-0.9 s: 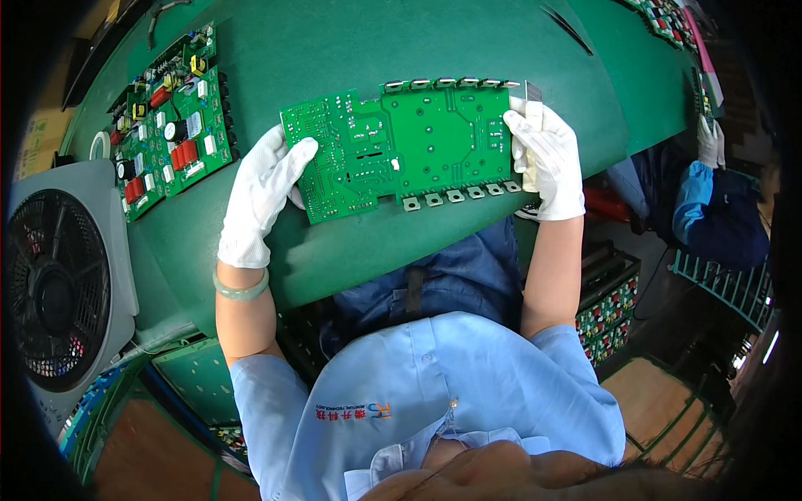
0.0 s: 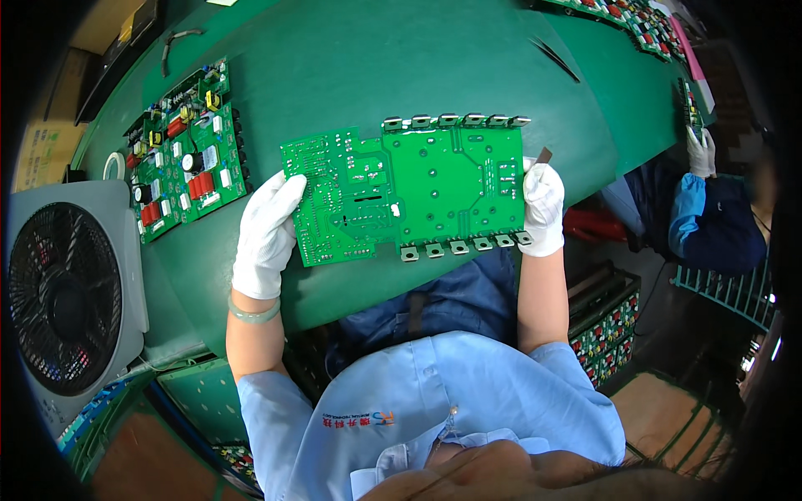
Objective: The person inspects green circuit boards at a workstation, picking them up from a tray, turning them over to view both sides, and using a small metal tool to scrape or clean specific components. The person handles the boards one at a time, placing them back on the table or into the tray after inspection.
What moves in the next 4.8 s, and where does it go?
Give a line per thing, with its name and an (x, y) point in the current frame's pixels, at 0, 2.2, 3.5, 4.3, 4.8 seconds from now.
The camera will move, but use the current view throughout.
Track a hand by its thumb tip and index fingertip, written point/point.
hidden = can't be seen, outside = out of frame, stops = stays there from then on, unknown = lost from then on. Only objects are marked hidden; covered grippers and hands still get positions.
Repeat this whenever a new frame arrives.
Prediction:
green circuit board: (403, 192) (413, 200) (422, 198) (419, 194) (413, 190)
small flat metal scraper: (543, 158) (562, 169) (565, 165) (562, 162) (560, 158)
left hand: (293, 182)/(316, 161) (316, 219)/(325, 201) (321, 206)/(262, 156) (327, 207)/(264, 152) (315, 196)/(271, 140)
right hand: (522, 180)/(508, 167) (522, 183)/(521, 183) (529, 178)/(534, 179) (528, 175)/(529, 178) (523, 170)/(520, 170)

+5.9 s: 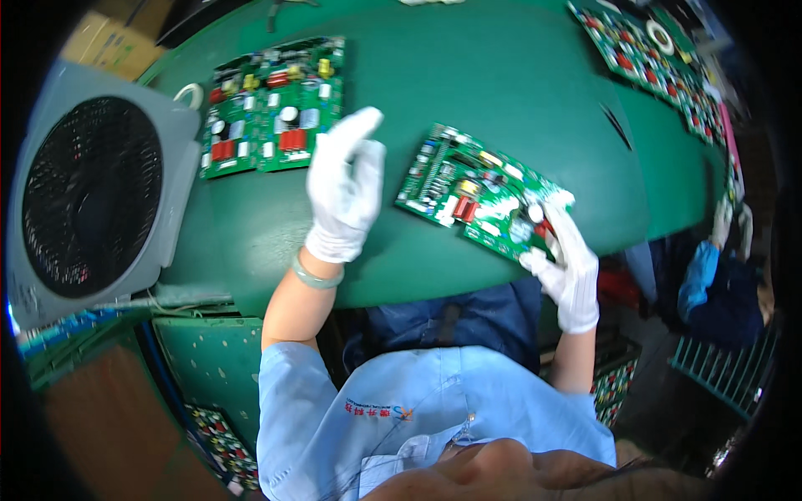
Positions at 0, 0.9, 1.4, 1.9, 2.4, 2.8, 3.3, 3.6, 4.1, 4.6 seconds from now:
green circuit board: (482, 194) (404, 92) (377, 92) (390, 97) (390, 97) (375, 95) (386, 96) (415, 105) (343, 300) (205, 371)
green circuit board: (301, 106) (301, 106) (301, 106) (301, 106) (301, 106) (290, 102) (295, 105) (315, 108) (231, 287) (199, 407)
small flat metal scraper: (565, 202) (535, 201) (530, 203) (525, 199) (518, 195) (517, 200) (521, 195) hidden hidden hidden
left hand: (373, 151)/(372, 121) (454, 174)/(447, 121) (443, 147)/(418, 103) (352, 89)/(305, 62) (388, 78)/(313, 50) (342, 86)/(323, 84) (347, 87)/(339, 88) (382, 72)/(369, 77) (305, 206)/(284, 221) (189, 365)/(194, 378)
right hand: (527, 253)/(547, 206) (531, 199)/(539, 178) (525, 204)/(534, 180) (522, 205)/(530, 182) (520, 204)/(526, 184) (518, 205)/(527, 182) (520, 205)/(523, 190) (523, 193)/(529, 176) (529, 183)/(535, 167) (549, 175)/(554, 164)

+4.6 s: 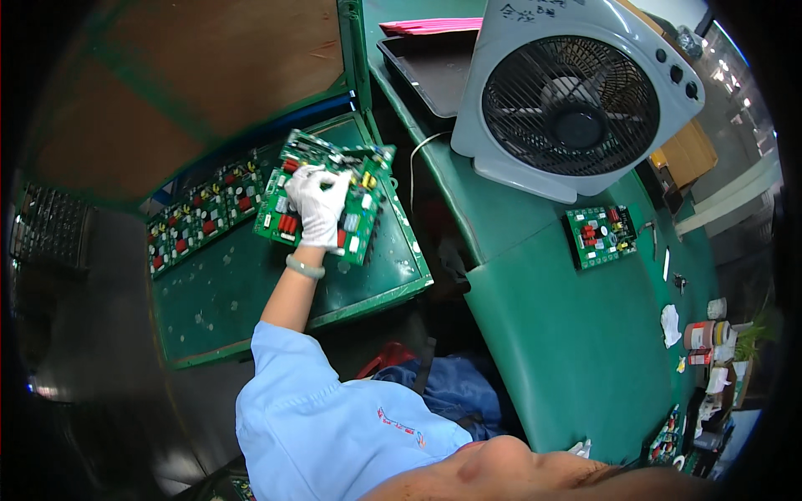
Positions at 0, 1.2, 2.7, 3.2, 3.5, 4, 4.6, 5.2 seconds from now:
green circuit board: (357, 207) (336, 157) stops
green circuit board: (296, 190) (289, 174) stops
green circuit board: (603, 235) (603, 235) (603, 235) (603, 235) (603, 235) (608, 262) (573, 282) (560, 263)
small flat metal scraper: hidden hidden (577, 455) (566, 441) (571, 433) (575, 427) (579, 422) (582, 419)
left hand: (347, 177)/(333, 185) (346, 193)/(326, 160) (311, 195)/(299, 171) (482, 189)/(488, 165) (589, 255)/(606, 202) (576, 275)/(588, 237) (580, 261)/(595, 244) (562, 239)/(563, 225)
right hand: (579, 445)/(584, 444) (583, 451)/(588, 451) (577, 451)/(585, 449) (562, 441)/(569, 439) (565, 440)/(572, 434) (569, 435)/(578, 431) (572, 430)/(575, 426) (574, 426)/(574, 425)

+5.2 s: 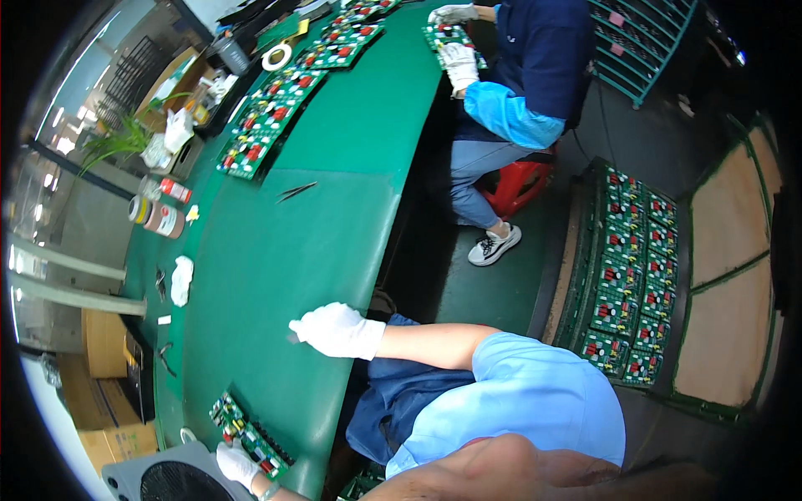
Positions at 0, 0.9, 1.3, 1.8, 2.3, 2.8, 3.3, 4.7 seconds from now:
green circuit board: (248, 435) outside outside outside outside outside hidden hidden
left hand: (238, 441)/(232, 448) outside outside outside outside outside outside (303, 345)/(301, 335)
right hand: (304, 336)/(305, 332) (313, 326)/(310, 320) (304, 285)/(297, 275) (263, 277)/(258, 272) (271, 284)/(266, 281) (276, 310)/(268, 304) (356, 321)/(332, 319) (609, 327)/(604, 338)

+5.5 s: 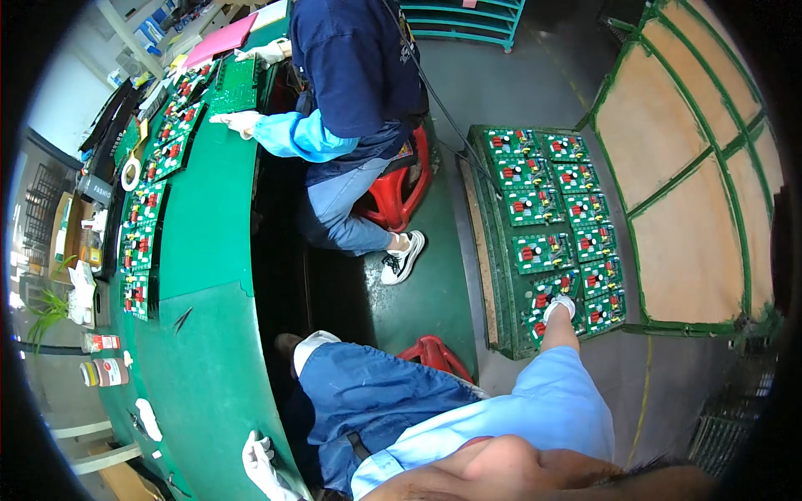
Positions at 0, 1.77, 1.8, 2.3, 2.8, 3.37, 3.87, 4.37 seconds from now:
green circuit board: (549, 326) (242, 499) (239, 500) (210, 490) (198, 470) (152, 391) stops
green circuit board: (549, 293) (220, 460) (215, 454) (168, 407) (162, 366) (147, 340) (141, 345) (141, 345)
left hand: (251, 440)/(246, 430) (289, 493)/(250, 493) (284, 493)/(247, 494) (245, 493)/(218, 486) (237, 461)/(205, 461) (180, 373)/(153, 379) (168, 412)/(160, 412) (202, 473)/(195, 458)
right hand: (555, 292)/(551, 296) (275, 443)/(237, 447) (269, 439)/(232, 442) (205, 392)/(183, 396) (184, 338)/(173, 338) (169, 314)/(159, 311) (359, 316)/(338, 300) (547, 261)/(546, 259)

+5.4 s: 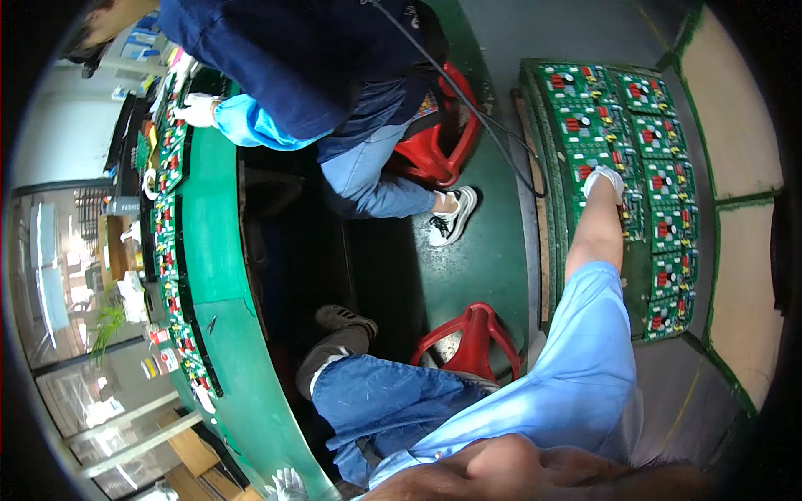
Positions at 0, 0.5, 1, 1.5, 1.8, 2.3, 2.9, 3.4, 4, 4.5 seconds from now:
small flat metal scraper: hidden hidden hidden hidden hidden hidden (226, 389) (253, 400) (239, 398) (242, 401)
green circuit board: (604, 215) (612, 241) (470, 390) outside outside outside outside (246, 499) (226, 490) (228, 486)
green circuit board: (598, 169) (621, 206) (408, 353) (224, 444) (250, 436) (234, 418) (219, 407) stops
left hand: (270, 470)/(271, 463) (266, 476)/(269, 466) (267, 456)/(268, 447) (268, 484)/(264, 480) (269, 477)/(258, 481) (297, 461)/(269, 462) (297, 464)/(282, 457) (294, 473)/(304, 473) (273, 461)/(275, 455) (277, 461)/(279, 453)
right hand: (591, 190)/(600, 187) (626, 204)/(621, 213) (480, 330)/(492, 333) (247, 440)/(245, 433) (247, 443)/(242, 432) (262, 416)/(248, 419) (232, 400)/(231, 393) (257, 413)/(268, 400) (249, 412)/(260, 407) (251, 415)/(261, 412)

